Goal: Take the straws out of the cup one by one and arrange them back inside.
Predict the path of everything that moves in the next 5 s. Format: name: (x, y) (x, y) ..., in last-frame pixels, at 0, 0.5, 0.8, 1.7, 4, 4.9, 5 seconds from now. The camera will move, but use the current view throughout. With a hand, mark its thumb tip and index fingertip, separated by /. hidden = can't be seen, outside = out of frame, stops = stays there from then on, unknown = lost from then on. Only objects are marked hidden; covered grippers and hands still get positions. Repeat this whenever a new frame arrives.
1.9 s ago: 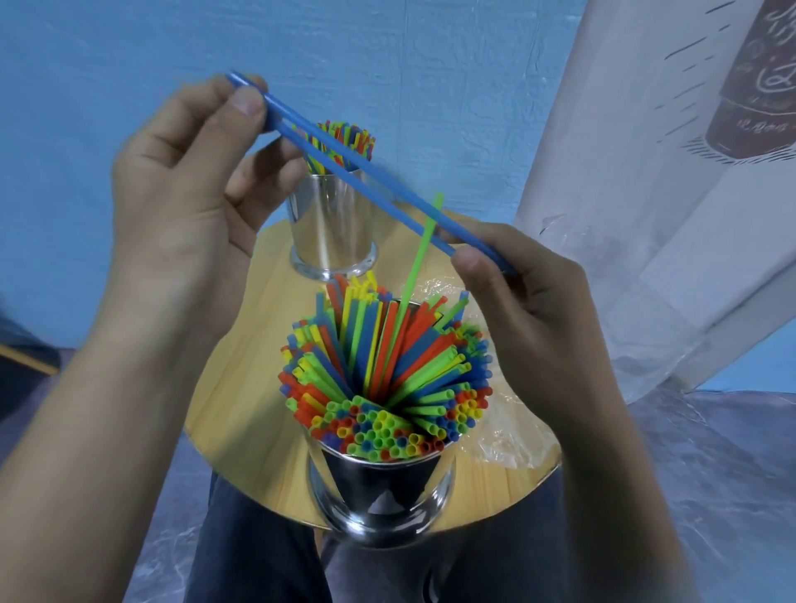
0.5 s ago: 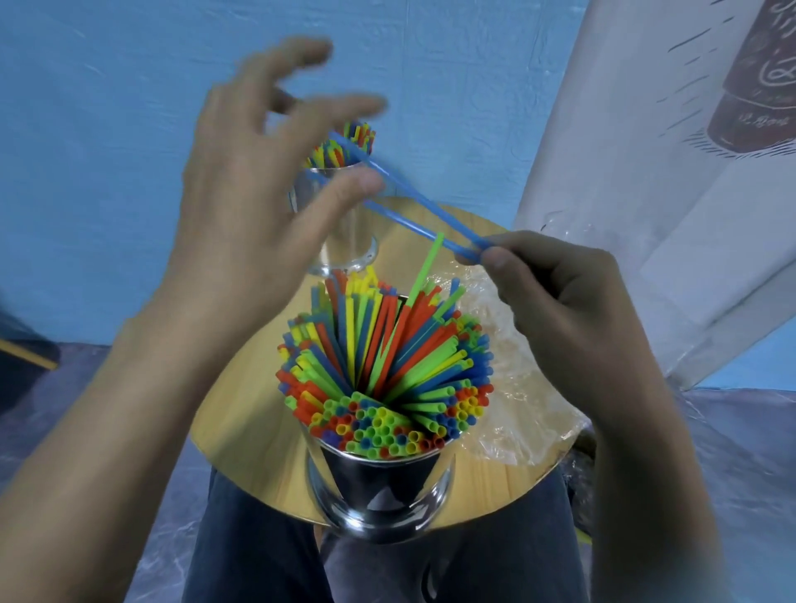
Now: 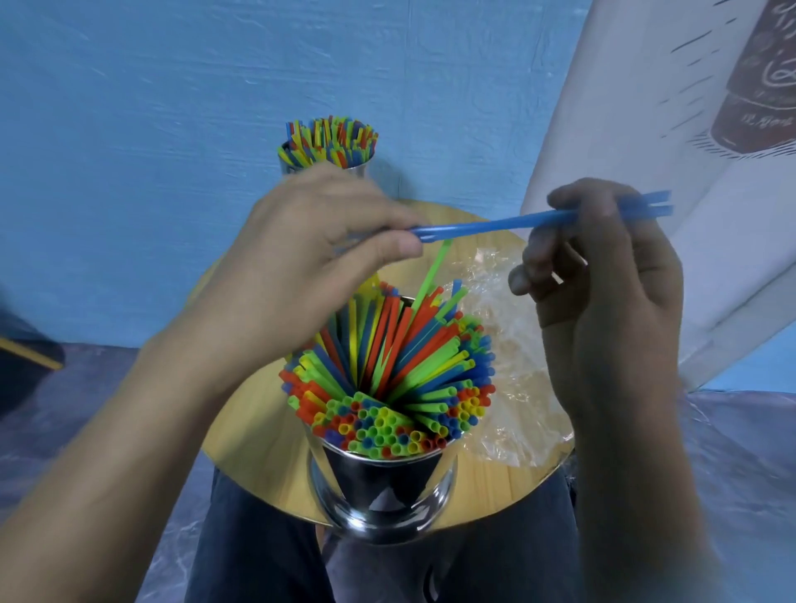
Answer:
pair of blue straws: (522, 223) (490, 295) (453, 310) hidden hidden hidden hidden
single blue straw: hidden hidden hidden (388, 278) (547, 269) hidden hidden
left hand: (420, 232)/(430, 226) (404, 303)/(400, 286) (400, 304)/(399, 289) (401, 220)/(411, 213) (416, 274)/(427, 275) (415, 311)/(412, 303) (416, 310)/(411, 304)

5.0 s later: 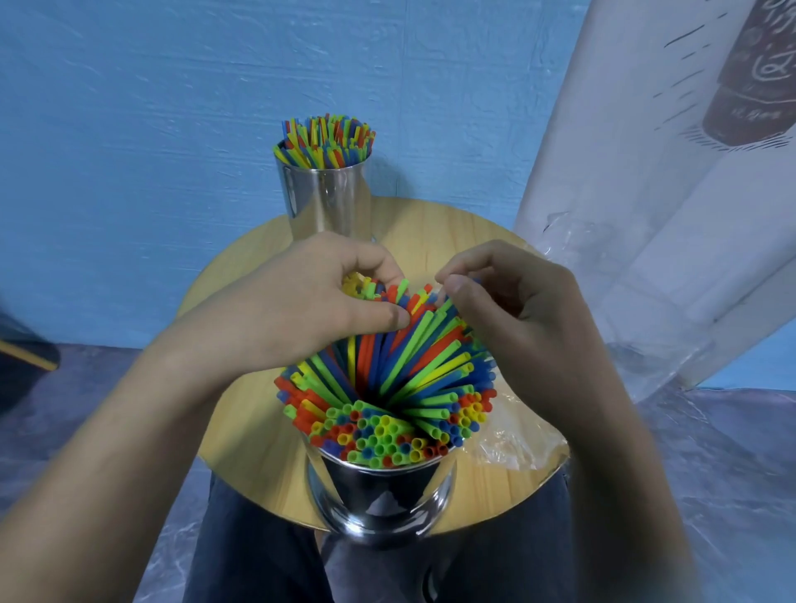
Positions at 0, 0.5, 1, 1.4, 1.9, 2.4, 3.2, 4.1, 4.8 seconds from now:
yellow straw: hidden hidden hidden hidden hidden (407, 311) (360, 186) (502, 280) (462, 303)
left hand: (415, 313)/(409, 306) (417, 314)/(412, 304) (413, 321)/(412, 297) (414, 306)/(413, 303) (419, 297)/(419, 296) (437, 281)/(433, 277) (274, 112)/(266, 92) (418, 302)/(427, 289) (414, 284)/(409, 279)
right hand: (452, 276)/(440, 289) (460, 272)/(442, 279) (447, 285)/(438, 288) (453, 285)/(441, 282) (448, 289)/(433, 289) (450, 284)/(436, 288) (460, 269)/(446, 263) (532, 240)/(513, 269) (490, 257)/(459, 265)

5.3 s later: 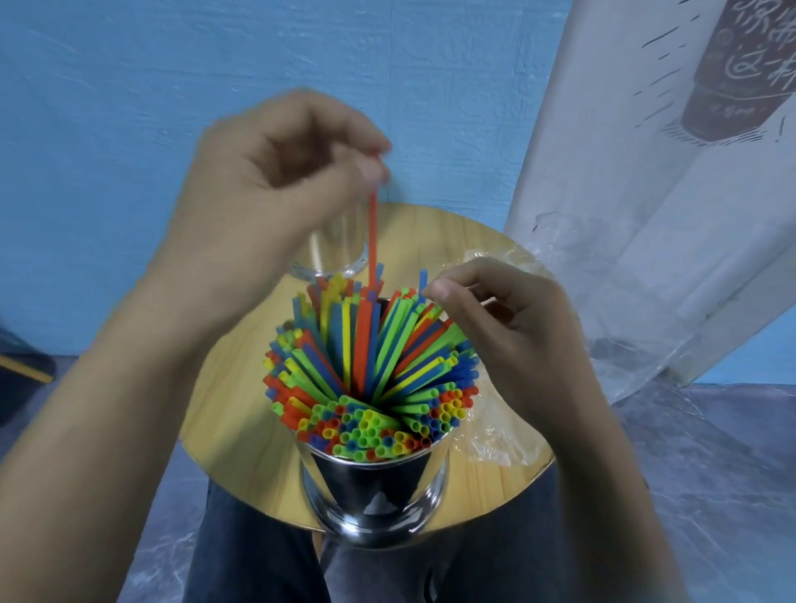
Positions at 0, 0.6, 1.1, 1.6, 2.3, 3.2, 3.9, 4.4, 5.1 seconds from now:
red straw: (373, 249) (369, 191) (530, 279) (419, 316) hidden hidden hidden hidden hidden
left hand: (381, 167)/(385, 154) (244, 127)/(233, 127) (418, 330)/(425, 277) (403, 316)/(403, 295) (404, 314)/(388, 294) (417, 315)/(396, 291) (422, 315)/(404, 300) (419, 321)/(421, 285) (411, 299)/(401, 290)
right hand: (434, 282)/(427, 302) (480, 255)/(464, 247) (635, 202)/(617, 206) (437, 292)/(414, 296) (431, 286)/(431, 304) (455, 281)/(451, 288) (454, 297)/(436, 314) (455, 296)/(429, 308) (453, 298)/(429, 305)

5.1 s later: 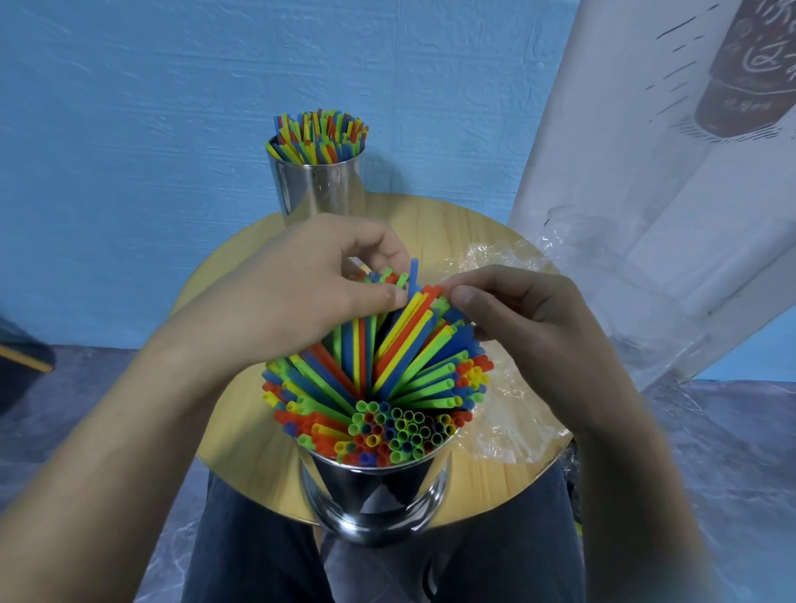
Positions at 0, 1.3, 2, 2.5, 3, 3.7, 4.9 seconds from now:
bunch of colorful straws: (377, 370) (374, 372) (370, 370) (347, 367) (347, 371) (345, 372) (344, 365)
left hand: (419, 293)/(408, 283) (417, 308)/(406, 284) (420, 311)/(405, 285) (412, 327)/(401, 276) (401, 304)/(390, 289) (395, 301)/(390, 285) (386, 288)/(371, 288)
right hand: (461, 292)/(437, 299) (449, 296)/(436, 298) (458, 295)/(449, 291) (433, 293)/(400, 303) (437, 297)/(407, 303) (449, 288)/(418, 307) (414, 294)/(387, 296)

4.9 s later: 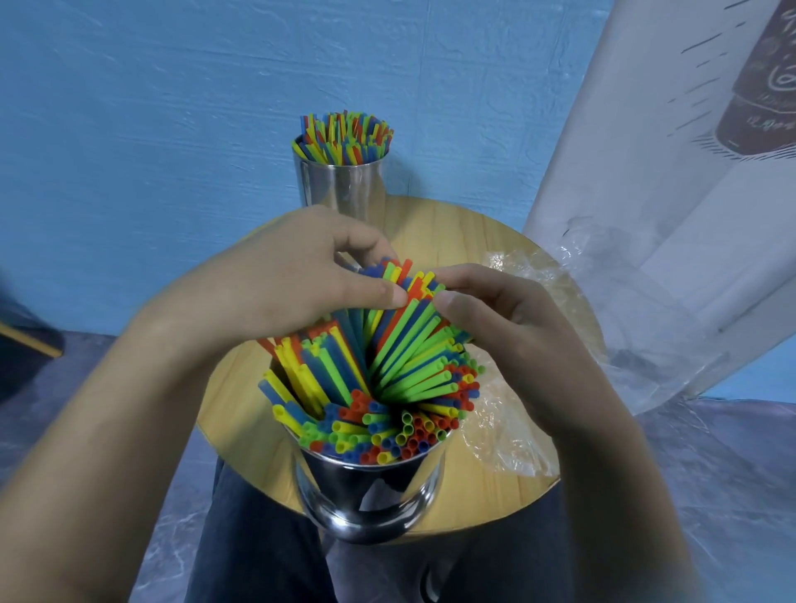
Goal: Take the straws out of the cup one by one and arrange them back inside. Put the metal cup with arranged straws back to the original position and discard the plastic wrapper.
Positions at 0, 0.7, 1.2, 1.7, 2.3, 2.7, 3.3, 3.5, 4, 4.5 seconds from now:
bunch of colorful straws: (371, 366) (370, 328) (370, 301) (363, 306) (354, 216) (454, 80) (479, 105) (471, 119) (456, 141) (445, 149)
shiny metal cup: (368, 470) (364, 432) (360, 405) (361, 396) (355, 326) (434, 196) (467, 187) (461, 197) (447, 209) (438, 216)

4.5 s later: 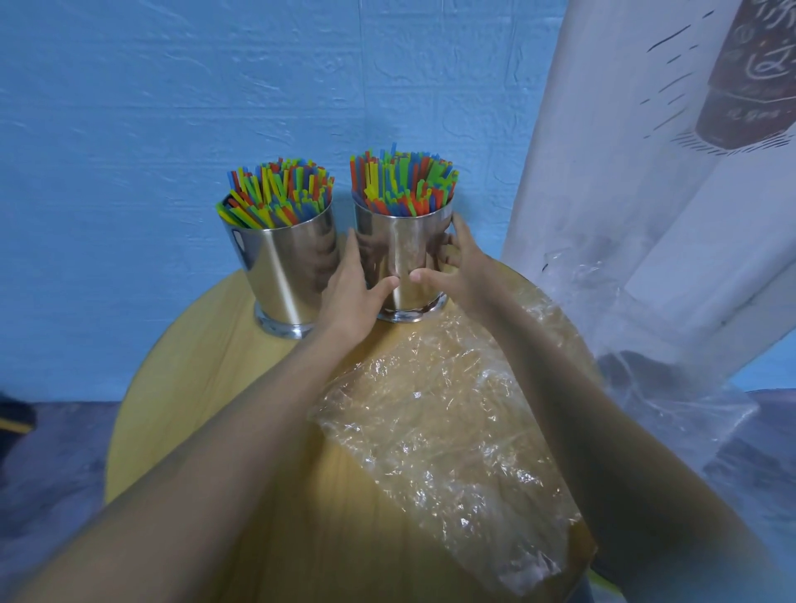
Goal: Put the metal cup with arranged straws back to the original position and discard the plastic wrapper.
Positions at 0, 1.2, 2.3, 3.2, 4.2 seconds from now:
clear plastic wrapper: (498, 429) (522, 470) (744, 559) (666, 522) (615, 521)
left hand: (398, 275)/(349, 224) (450, 416)/(448, 375) (710, 494)/(712, 490) (629, 507)/(642, 489) (595, 532)/(607, 507)
right hand: (410, 277)/(454, 214) (511, 450)/(527, 396) (733, 572)/(791, 504) (670, 529)/(694, 498) (626, 545)/(623, 524)

